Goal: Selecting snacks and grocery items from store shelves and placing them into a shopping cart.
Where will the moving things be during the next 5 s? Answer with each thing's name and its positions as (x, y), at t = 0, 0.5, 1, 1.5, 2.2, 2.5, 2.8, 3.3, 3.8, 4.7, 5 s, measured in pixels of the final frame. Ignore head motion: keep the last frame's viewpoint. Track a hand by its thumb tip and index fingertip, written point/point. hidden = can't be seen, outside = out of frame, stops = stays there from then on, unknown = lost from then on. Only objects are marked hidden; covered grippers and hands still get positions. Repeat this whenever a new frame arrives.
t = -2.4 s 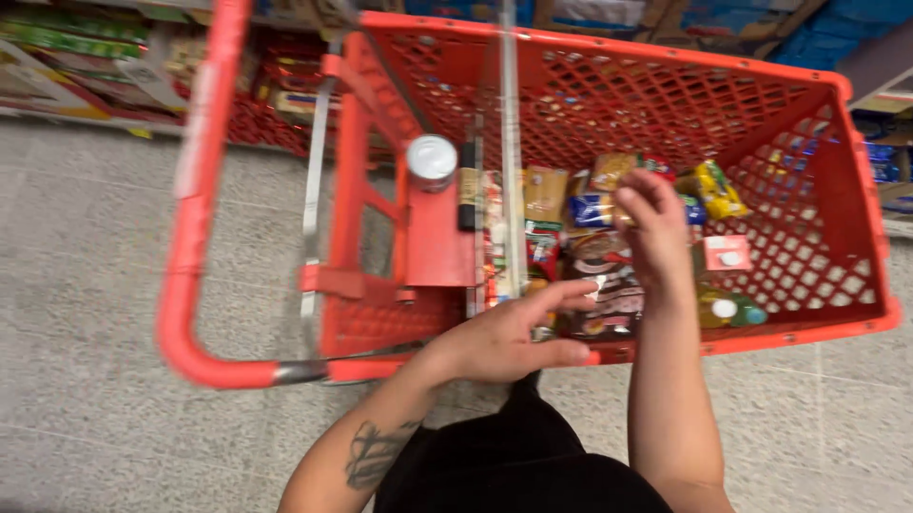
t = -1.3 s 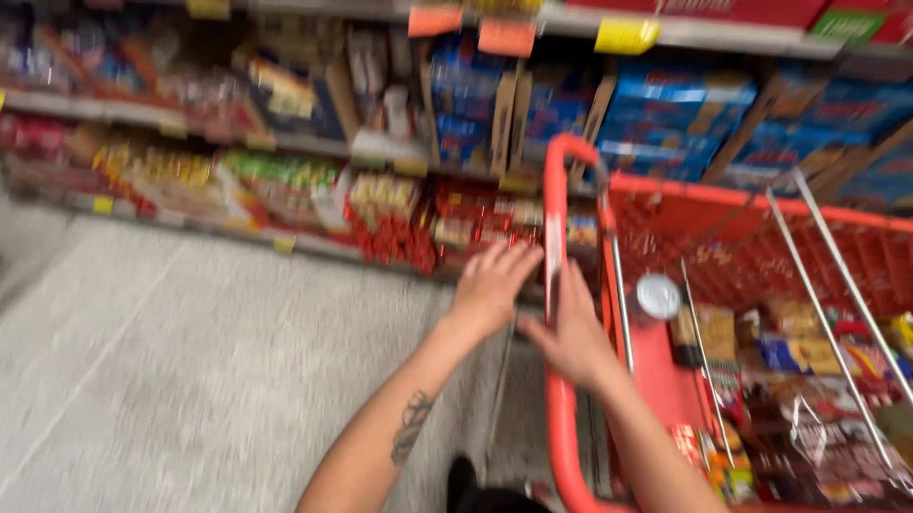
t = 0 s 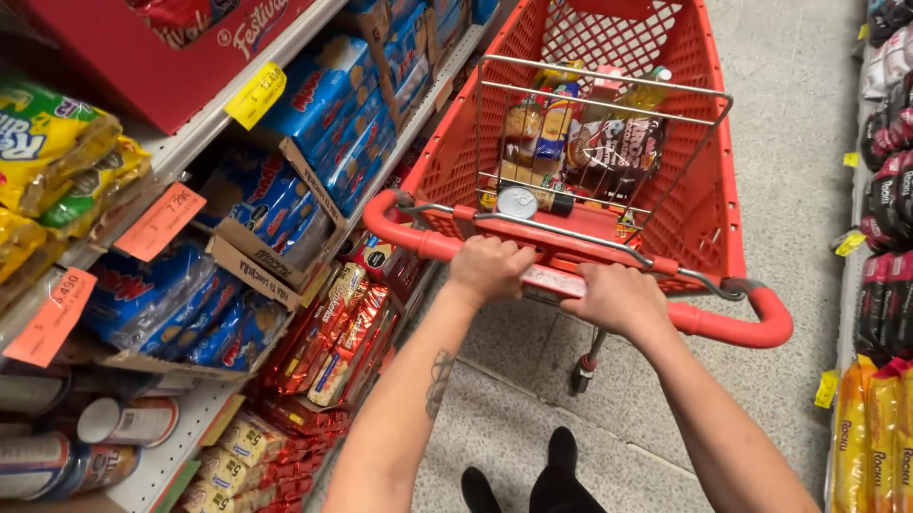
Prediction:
red shopping cart: (585, 150) (613, 144) (643, 69) outside outside outside outside outside outside outside outside
left hand: (515, 271)/(517, 261) (527, 266)/(530, 256) (556, 182)/(555, 163) (585, 91)/(587, 81) outside outside outside outside outside outside outside
right hand: (566, 307)/(585, 287) (576, 303)/(597, 282) (597, 201)/(627, 186) (616, 109)/(645, 94) (632, 9)/outside outside outside outside outside outside outside

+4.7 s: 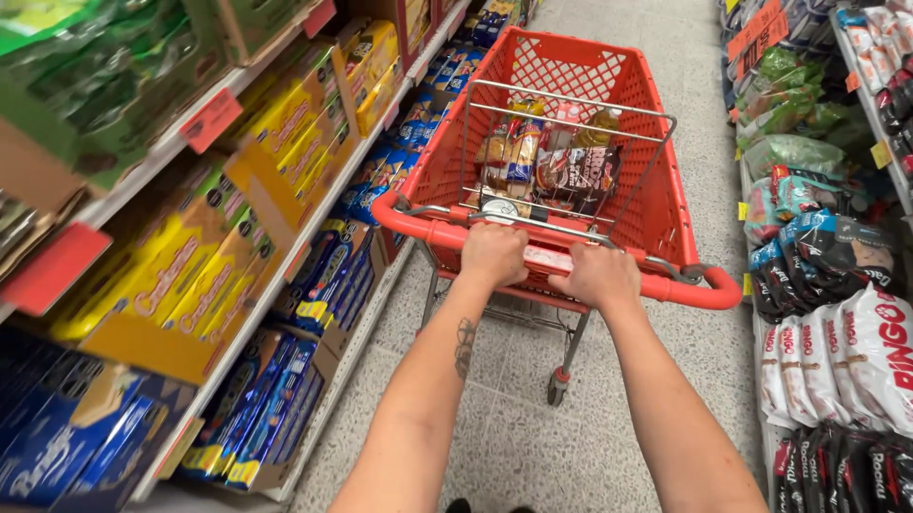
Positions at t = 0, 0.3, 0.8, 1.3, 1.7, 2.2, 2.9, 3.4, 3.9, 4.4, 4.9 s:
red shopping cart: (553, 164) (556, 133) (585, 111) (582, 104) (522, 115) hidden hidden hidden hidden hidden hidden
left hand: (517, 264)/(514, 249) (516, 228)/(513, 216) (519, 198)/(518, 178) (517, 190)/(514, 149) (410, 235)/(383, 208) (123, 306)/(56, 300) outside outside outside outside outside
right hand: (552, 281)/(579, 262) (549, 245)/(573, 229) (546, 208)/(568, 196) (513, 159)/(518, 146) (404, 177)/(399, 168) (186, 270)/(167, 256) outside outside (19, 263)/(17, 299) (26, 338)/outside (104, 323)/(62, 331)

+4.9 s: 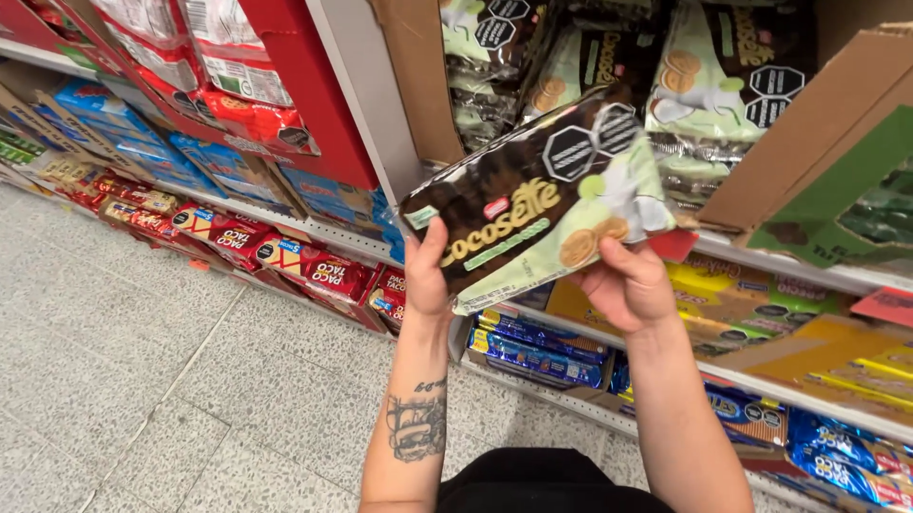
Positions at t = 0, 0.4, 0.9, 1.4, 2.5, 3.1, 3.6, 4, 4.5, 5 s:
brown and pale green Cocosette cookie pack: (538, 200) (584, 221) (601, 228) (608, 241) (629, 252) (620, 250) (567, 233) (571, 244) (574, 251) (561, 252)
left hand: (439, 215)/(459, 187) (481, 209)/(509, 188) (487, 202)/(523, 185) (531, 250)/(530, 207) (519, 284)/(557, 266) (529, 271)/(520, 221) (511, 271)/(483, 200) (506, 263)/(499, 225) (509, 277)/(498, 230) (503, 280)/(485, 237)
right hand: (609, 242)/(596, 210) (670, 256)/(639, 209) (680, 268)/(645, 221) (656, 283)/(650, 231) (725, 246)/(663, 194) (706, 248)/(646, 207) (643, 270)/(638, 232) (643, 270)/(635, 234) (660, 265)/(654, 226) (634, 279)/(642, 235)

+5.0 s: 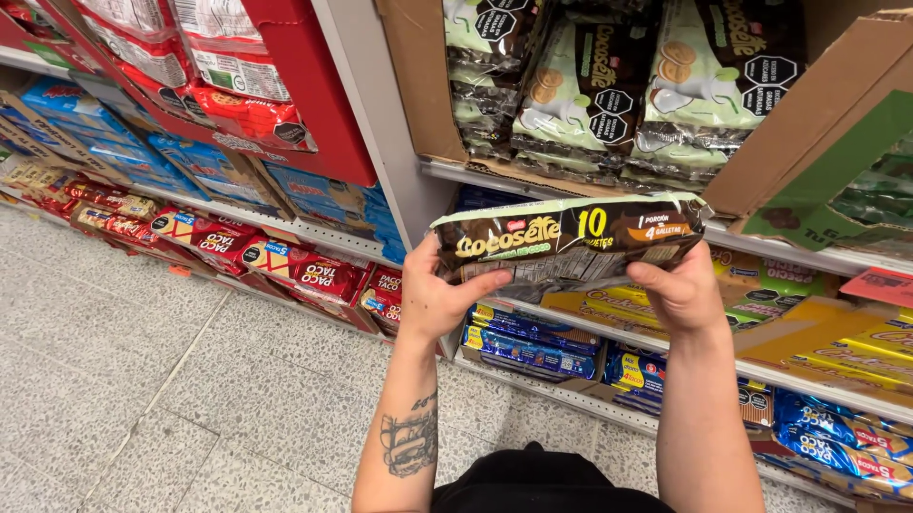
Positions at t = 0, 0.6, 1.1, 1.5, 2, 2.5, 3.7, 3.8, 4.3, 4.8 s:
brown and pale green Cocosette cookie pack: (571, 242) (569, 242) (567, 244) (622, 273) (711, 311) (751, 337) (664, 215) (635, 185) (579, 45) (562, 56)
left hand: (504, 275)/(484, 232) (512, 276)/(493, 230) (502, 272)/(485, 225) (481, 284)/(526, 219) (576, 234)/(594, 207) (642, 301)/(682, 197) (552, 200)/(586, 184) (522, 183)/(562, 171) (505, 99)/(545, 70) (552, 113)/(553, 141)
right hand: (633, 270)/(638, 227) (702, 231)/(625, 201) (706, 221)/(608, 210) (820, 275)/(688, 257) outside/(813, 365) outside/(885, 320) (849, 231)/(796, 172) (812, 219)/(759, 165) (642, 53)/outside (627, 14)/outside

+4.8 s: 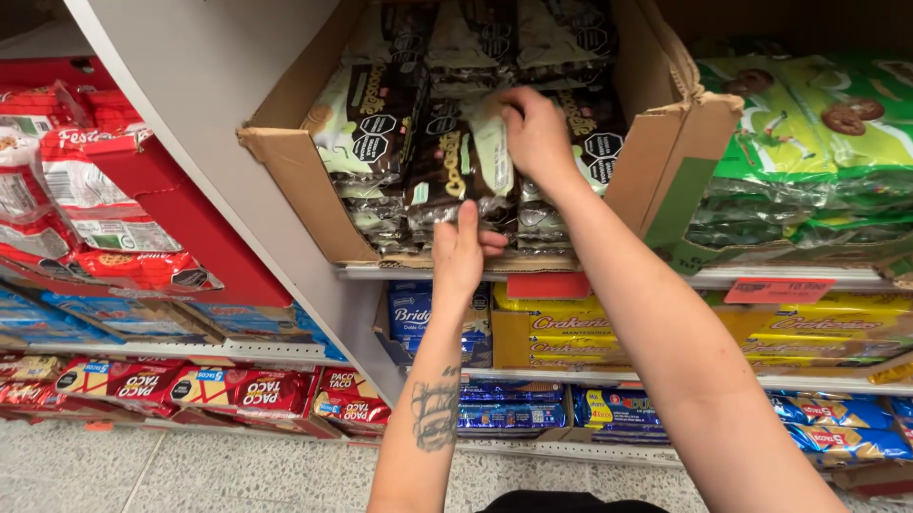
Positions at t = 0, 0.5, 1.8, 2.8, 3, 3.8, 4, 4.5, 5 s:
brown and pale green Cocosette cookie pack: (461, 152) (464, 135) (478, 114) stops
green Milo cookie pack: (763, 121) (763, 121) (763, 121) (747, 47) (754, 48) (742, 97) (723, 133) (716, 278) (672, 362)
left hand: (465, 202)/(474, 220) (477, 170)/(470, 210) (628, 257)/(605, 204) (716, 204)/(674, 158) (730, 185)/(684, 141) (732, 140)/(707, 120) (717, 195)/(700, 169) (657, 325)/(643, 283) (578, 379)/(585, 328)
right hand: (506, 108)/(502, 93) (501, 132)/(516, 117) (648, 213)/(646, 199) (725, 95)/(731, 92) (766, 71)/(769, 75) (778, 148)/(764, 154) (773, 149)/(778, 125) (796, 240)/(732, 193) (802, 381)/(733, 310)

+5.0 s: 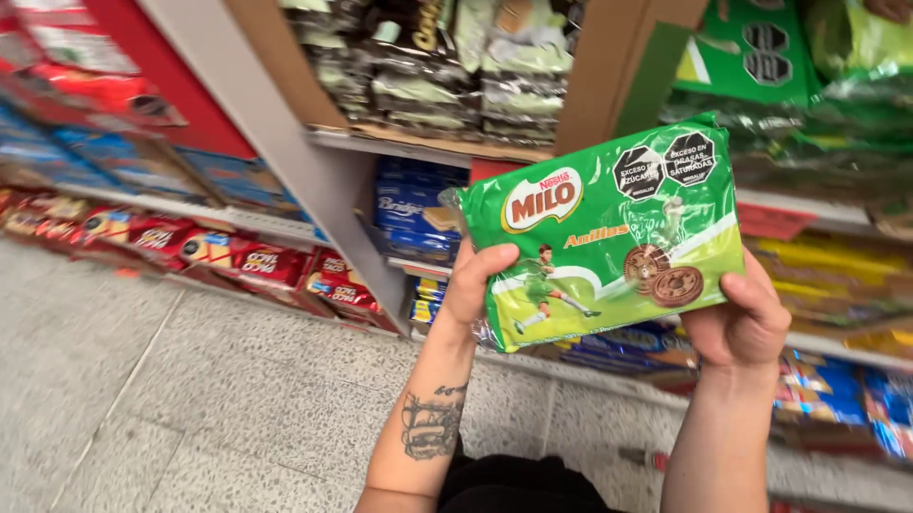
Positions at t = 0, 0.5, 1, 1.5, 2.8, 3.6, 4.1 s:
green Milo cookie pack: (599, 235) (625, 266) (643, 276) (691, 275) (642, 218) (707, 198) (690, 247)
left hand: (511, 250)/(534, 208) (538, 255)/(568, 227) (561, 246)/(568, 208) (652, 316)/(697, 303) (577, 244)/(596, 219) (639, 279)/(622, 225) (668, 308)/(702, 294)
right hand: (732, 278)/(692, 211) (753, 335)/(713, 274) (716, 336)/(729, 285) (770, 331)/(784, 278) (740, 295)/(725, 239) (778, 285)/(741, 249) (751, 306)/(763, 246)

